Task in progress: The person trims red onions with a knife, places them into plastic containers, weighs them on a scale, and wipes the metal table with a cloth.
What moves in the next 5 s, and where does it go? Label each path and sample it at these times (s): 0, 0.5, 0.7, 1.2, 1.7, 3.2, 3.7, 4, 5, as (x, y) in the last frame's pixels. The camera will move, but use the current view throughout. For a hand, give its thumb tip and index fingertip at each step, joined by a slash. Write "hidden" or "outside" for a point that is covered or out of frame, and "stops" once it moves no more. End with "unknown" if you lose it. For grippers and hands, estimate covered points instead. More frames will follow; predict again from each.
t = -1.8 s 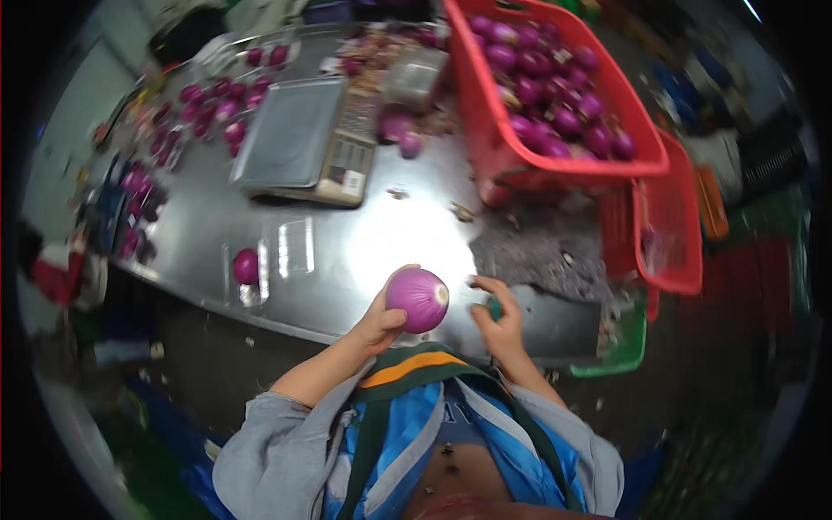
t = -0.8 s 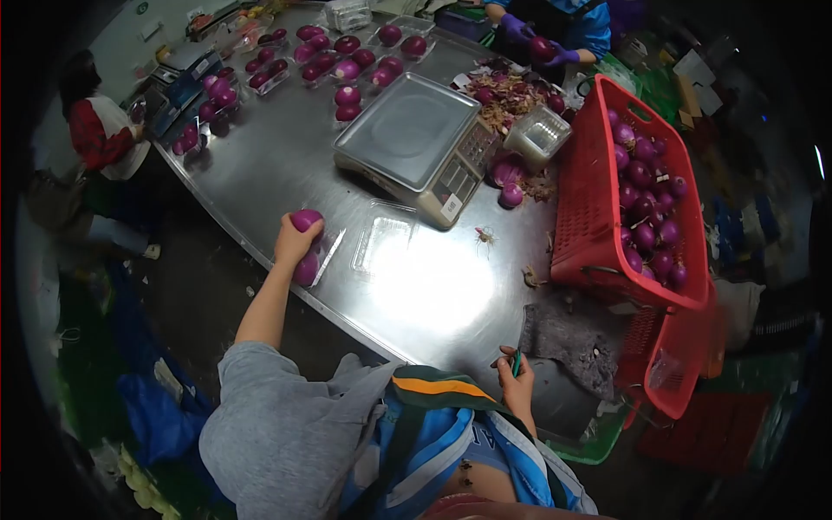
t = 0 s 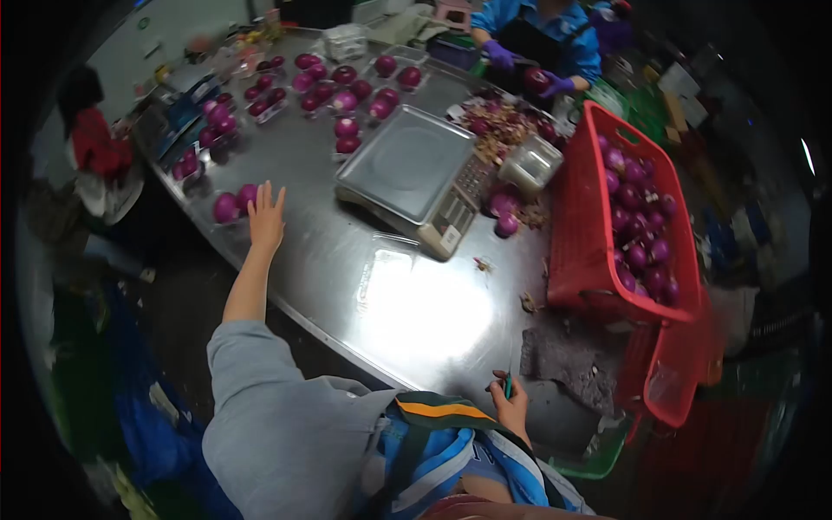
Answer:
green-handled knife: (508, 382) (544, 403) (570, 414) (622, 414) (622, 396) (583, 400) (579, 396) (603, 396) (637, 323)
red onion: (248, 198) (223, 162) stops
red onion: (226, 207) (210, 170) stops
clear plastic container: (235, 208) (217, 168) stops
red onion: hidden hidden hidden (684, 275) (603, 378) (421, 278) (407, 273) stops
left hand: (279, 216)/(284, 192) (641, 264)/(654, 246) (661, 268)/(668, 245) (687, 300)/(700, 270) (601, 398)/(639, 363) (436, 300)/(430, 259) (599, 251)/(616, 231) (631, 230)/(648, 222) (624, 290)/(634, 243)
right hand: (493, 384)/(494, 375) (533, 403)/(535, 394) (562, 411)/(564, 404) (618, 409)/(620, 402) (615, 408)/(638, 382) (580, 402)/(583, 393) (575, 398)/(577, 390) (598, 401)/(602, 392) (665, 320)/(658, 308)

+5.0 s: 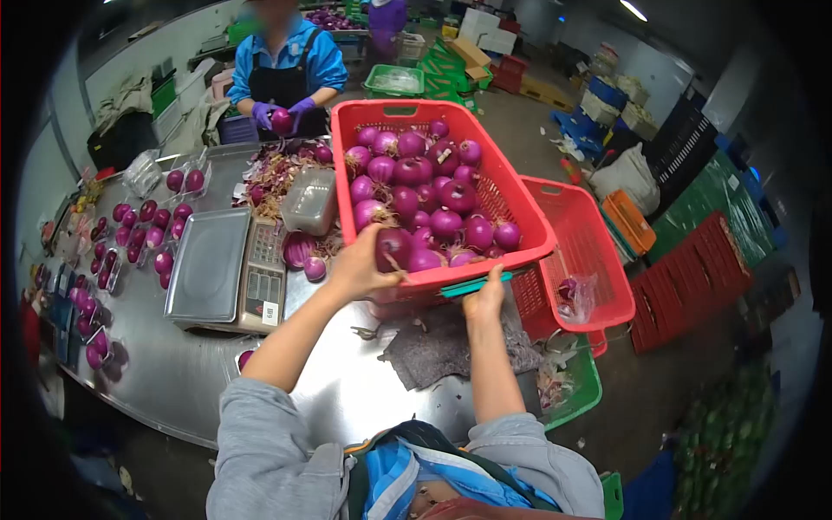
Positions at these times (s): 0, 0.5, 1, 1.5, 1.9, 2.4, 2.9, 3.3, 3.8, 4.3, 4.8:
green-handled knife: (471, 286) (392, 405) (400, 413) (408, 410) (390, 427) (430, 398) (397, 415) (417, 402) (501, 387) (506, 362) (421, 409)
dark red onion: (393, 248) (360, 371) (359, 408) (372, 415) (358, 409) (347, 416) (259, 384) stops
large red onion with roots: hidden hidden hidden hidden hidden hidden hidden hidden hidden (454, 266) (402, 389)
red basket of onions: (435, 198) (429, 214) stops
left hand: (403, 278)/(384, 226) (373, 396)/(358, 349) (371, 428)/(353, 382) (390, 449)/(364, 383) (353, 428)/(366, 391) (330, 431)/(363, 401) (272, 398)/(252, 370) (283, 323)/(277, 306) (438, 240)/(459, 219) (457, 285)/(452, 239) (411, 422)/(404, 362)
right hand: (503, 262)/(485, 256) (389, 418)/(397, 382) (398, 424)/(409, 393) (389, 424)/(380, 406) (391, 441)/(402, 402) (422, 410)/(437, 379) (384, 419)/(385, 401) (405, 410)/(409, 398) (490, 388)/(494, 379) (498, 369)/(507, 347) (426, 419)/(441, 379)

